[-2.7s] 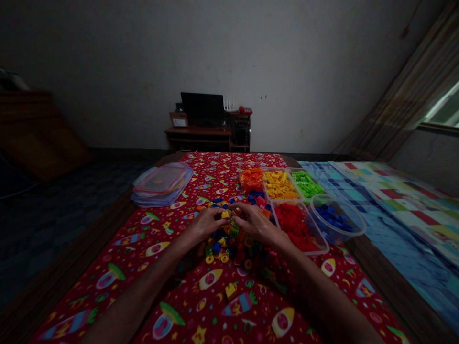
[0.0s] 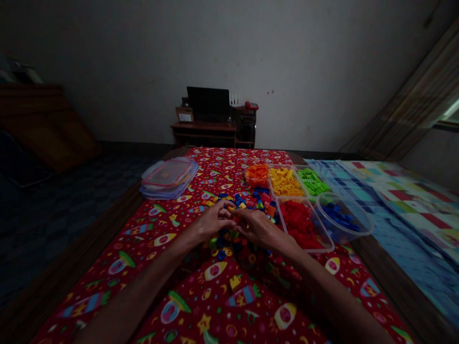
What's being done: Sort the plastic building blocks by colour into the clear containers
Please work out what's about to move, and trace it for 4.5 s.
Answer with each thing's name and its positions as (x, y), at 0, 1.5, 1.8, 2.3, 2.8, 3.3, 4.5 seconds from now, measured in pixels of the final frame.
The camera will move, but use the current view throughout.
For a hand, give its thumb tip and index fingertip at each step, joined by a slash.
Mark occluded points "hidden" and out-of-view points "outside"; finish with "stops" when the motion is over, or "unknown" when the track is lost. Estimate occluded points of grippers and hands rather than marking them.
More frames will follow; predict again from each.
small yellow block: hidden hidden hidden hidden (239, 212) (288, 175) hidden
left hand: (234, 223)/(235, 208) (215, 213)/(218, 200) (220, 212)/(223, 202) (224, 207)/(222, 200) (234, 211)/(235, 204) (214, 201)/(218, 200) (227, 222)/(229, 219)
right hand: (238, 226)/(231, 218) (250, 209)/(245, 209) (246, 216)/(240, 216) (242, 214)/(233, 201) (242, 220)/(235, 212) (287, 177)/(283, 176) (241, 224)/(232, 221)

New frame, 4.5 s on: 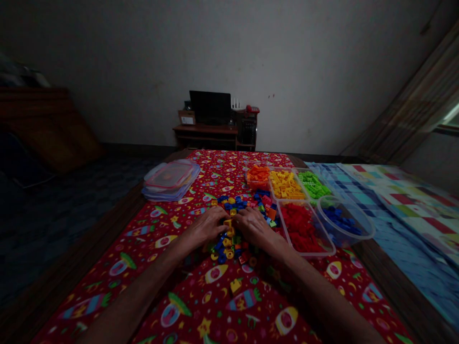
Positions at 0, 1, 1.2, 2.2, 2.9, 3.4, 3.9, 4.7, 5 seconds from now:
green block with yellow wheels: hidden hidden hidden hidden hidden hidden hidden (257, 199) (307, 173)
left hand: (228, 225)/(230, 221) (222, 218)/(228, 212) (223, 215)/(227, 213) (217, 210)/(220, 209) (221, 213)/(222, 202) (227, 215)/(229, 211) (220, 213)/(220, 211) (231, 209)/(233, 208) (230, 209)/(231, 210)
right hand: (241, 226)/(233, 224) (245, 229)/(241, 230) (247, 229)/(240, 228) (309, 169)/(310, 166) (248, 221)/(242, 212) (248, 223)/(237, 213) (245, 226)/(235, 216) (257, 208)/(250, 193) (303, 177)/(303, 165)

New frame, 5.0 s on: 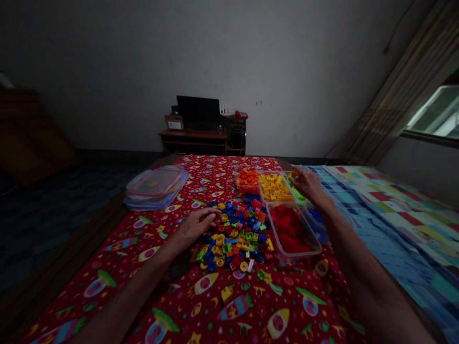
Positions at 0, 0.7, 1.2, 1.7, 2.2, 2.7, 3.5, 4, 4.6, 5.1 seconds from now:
green block with yellow wheels: (294, 176) (300, 186) stops
left hand: (219, 214)/(222, 216) (199, 244)/(208, 224) (212, 234)/(221, 222) (214, 246)/(222, 240) (214, 225)/(217, 217) (224, 225)/(220, 233) (204, 206)/(207, 201) (209, 208)/(213, 203) (205, 208)/(207, 197) (202, 209)/(205, 200)
right hand: (291, 179)/(290, 169) (243, 230)/(237, 224) (245, 236)/(236, 228) (238, 217)/(235, 217) (233, 217)/(233, 221) (229, 227)/(220, 225) (309, 198)/(303, 191) (233, 200)/(230, 203) (213, 201)/(212, 199) (211, 204)/(211, 205)

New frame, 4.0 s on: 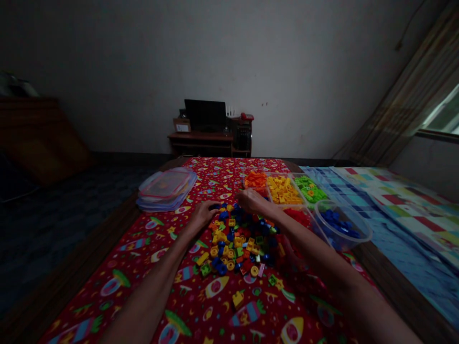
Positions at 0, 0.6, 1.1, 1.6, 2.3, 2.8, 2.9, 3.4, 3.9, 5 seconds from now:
pile of mixed-colour blocks: (237, 239) (237, 239) (237, 239) (237, 239) (247, 235) (248, 236) (251, 235) (245, 233) (244, 241) (244, 241)
left hand: (218, 210)/(221, 204) (213, 210)/(215, 198) (211, 210)/(213, 201) (214, 208)/(215, 204) (238, 259)/(247, 238) (256, 242)/(265, 236) (259, 242)/(266, 236) (267, 257)/(272, 252) (231, 210)/(237, 208) (248, 220)/(251, 219)
right hand: (242, 202)/(238, 205) (221, 203)/(220, 201) (219, 205)/(219, 206) (315, 194)/(311, 196) (271, 258)/(256, 247) (282, 222)/(271, 208) (284, 220)/(273, 207) (287, 219)/(276, 207) (266, 224)/(261, 223) (265, 228)/(261, 230)

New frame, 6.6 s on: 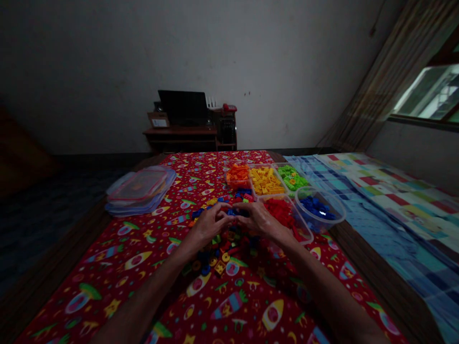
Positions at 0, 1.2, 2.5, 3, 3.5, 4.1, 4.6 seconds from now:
left hand: (234, 217)/(232, 211) (209, 213)/(211, 209) (209, 217)/(211, 210) (209, 216)/(211, 209) (209, 215)/(212, 209) (208, 214)/(212, 211) (202, 211)/(208, 206)
right hand: (235, 219)/(229, 209) (251, 216)/(244, 214) (237, 166)/(236, 169) (234, 173)/(232, 171) (241, 167)/(235, 165) (241, 177)/(233, 180) unknown

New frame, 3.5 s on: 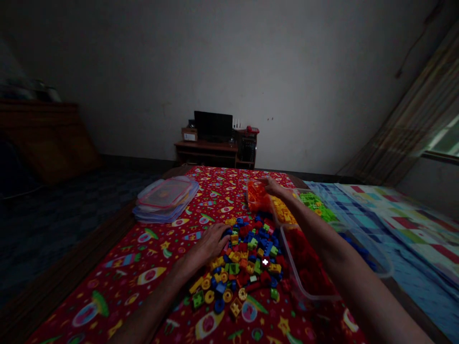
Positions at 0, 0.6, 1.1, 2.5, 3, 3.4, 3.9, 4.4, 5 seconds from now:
left hand: (228, 236)/(231, 229) (228, 235)/(232, 231) (224, 231)/(230, 226) (239, 237)/(239, 240) (249, 239)/(246, 244) (234, 226)/(231, 239) (230, 229)/(229, 236) (227, 241)/(231, 239) (230, 244)/(235, 238)
right hand: (265, 189)/(259, 185) (267, 200)/(258, 201) unknown

